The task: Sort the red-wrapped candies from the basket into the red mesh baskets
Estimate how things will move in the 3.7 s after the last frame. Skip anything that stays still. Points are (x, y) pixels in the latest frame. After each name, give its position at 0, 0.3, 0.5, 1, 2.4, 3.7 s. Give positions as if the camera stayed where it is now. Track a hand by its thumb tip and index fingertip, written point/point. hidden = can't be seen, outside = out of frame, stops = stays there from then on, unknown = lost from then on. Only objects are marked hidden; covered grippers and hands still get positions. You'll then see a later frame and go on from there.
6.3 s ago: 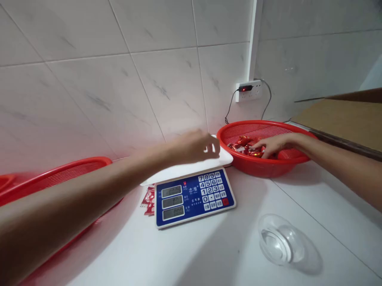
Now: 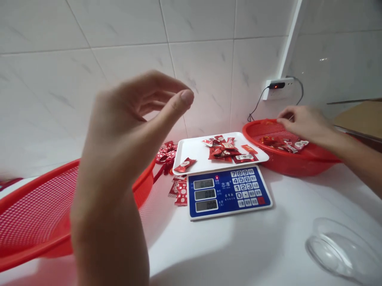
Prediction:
small orange-red candy: hidden (297, 103) (286, 122) (277, 124) hidden hidden
left hand: (197, 98)/(196, 94) (205, 106)/(208, 107) (218, 110)/(218, 111) (218, 111)/(220, 110) (214, 158)/(196, 137) (234, 165)/(229, 136)
right hand: (280, 122)/(279, 124) (307, 106)/(304, 105) (295, 124)/(295, 124) (285, 127)/(285, 126) (246, 158)/(243, 138) (237, 157)/(233, 133)

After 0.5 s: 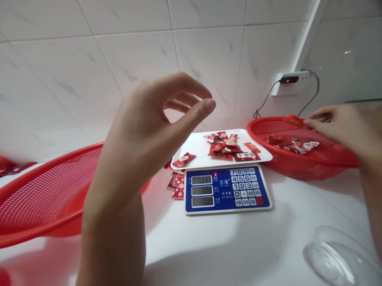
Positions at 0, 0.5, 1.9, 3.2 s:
pile of small red candies: (224, 146) (224, 146) (228, 146) (235, 146)
small orange-red candy: (294, 121) (284, 122) hidden hidden
left hand: (215, 102)/(216, 103) (215, 103)/(218, 102) (213, 154)/(197, 132) (234, 163)/(231, 132)
right hand: (305, 122)/(305, 123) (293, 125)/(293, 125) (247, 157)/(246, 135) (237, 155)/(236, 130)

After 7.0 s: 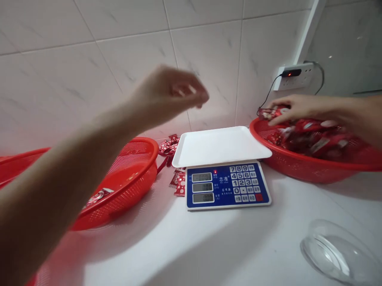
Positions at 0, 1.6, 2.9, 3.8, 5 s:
bunch of red and orange candies: (273, 114) (214, 146) stops
bunch of dark red candy packets: hidden (287, 131) (262, 117) (250, 128) (239, 147)
dark red candy packet: hidden hidden (208, 111) (198, 152) (198, 152)
left hand: (207, 98)/(208, 102) (220, 119)/(221, 118) (204, 109)/(206, 108) (216, 122)/(216, 117) (245, 138)/(246, 139)
right hand: (267, 123)/(264, 117) (287, 136)/(283, 131) (249, 122)/(253, 117) (236, 135)/(233, 119) (227, 150)/(229, 148)

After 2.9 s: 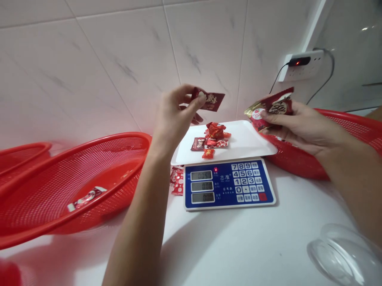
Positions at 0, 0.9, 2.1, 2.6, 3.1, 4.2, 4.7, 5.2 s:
bunch of dark red candy packets: (270, 109) (255, 122) (243, 142) (240, 145) stops
dark red candy packet: (209, 100) (197, 148) stops
yellow and orange candy packet: hidden hidden hidden hidden hidden (231, 119) (202, 131) (199, 130)
bunch of bright red candy packets: hidden hidden hidden hidden hidden (255, 128) (261, 120) (263, 123)
left hand: (204, 98)/(206, 97) (217, 114)/(217, 108) (251, 133)/(252, 134) (212, 111)/(211, 109) (218, 107)/(218, 110) (224, 121)/(222, 106) (204, 116)/(200, 110) (208, 96)/(207, 95)
right hand: (255, 114)/(260, 108) (240, 129)/(236, 111) (229, 146)/(231, 143) (271, 137)/(271, 126) (286, 139)/(283, 136) (246, 123)/(248, 117) (252, 119)/(252, 108) (245, 124)/(245, 120)

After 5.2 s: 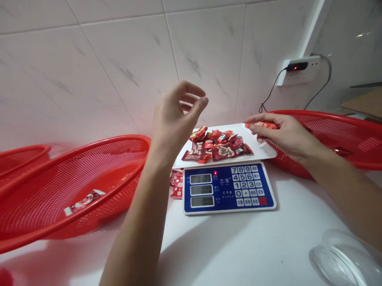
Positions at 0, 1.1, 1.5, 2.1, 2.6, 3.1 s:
bunch of bright red candy packets: (263, 126) (262, 129) (334, 56) (307, 74) (296, 79) (282, 133)
maroon candy packet with white label: (223, 152) (226, 153) (224, 154) (227, 154) (243, 120) (289, 103)
left hand: (208, 100)/(207, 99) (227, 152)/(224, 147) (225, 91)/(223, 91) (227, 153)/(225, 147) (244, 129)/(236, 122) unknown
right hand: (245, 127)/(245, 124) (248, 138)/(246, 133) (313, 69)/(315, 69) (287, 81)/(293, 88) (283, 90)/(278, 96) (278, 119)/(260, 108)

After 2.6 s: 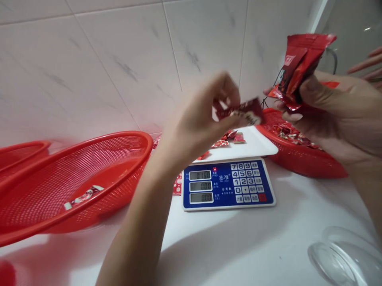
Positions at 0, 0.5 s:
bunch of bright red candy packets: (300, 70) (284, 127)
maroon candy packet with white label: (244, 113) (294, 90)
right hand: (286, 82)/(280, 89) (281, 111)/(262, 101)

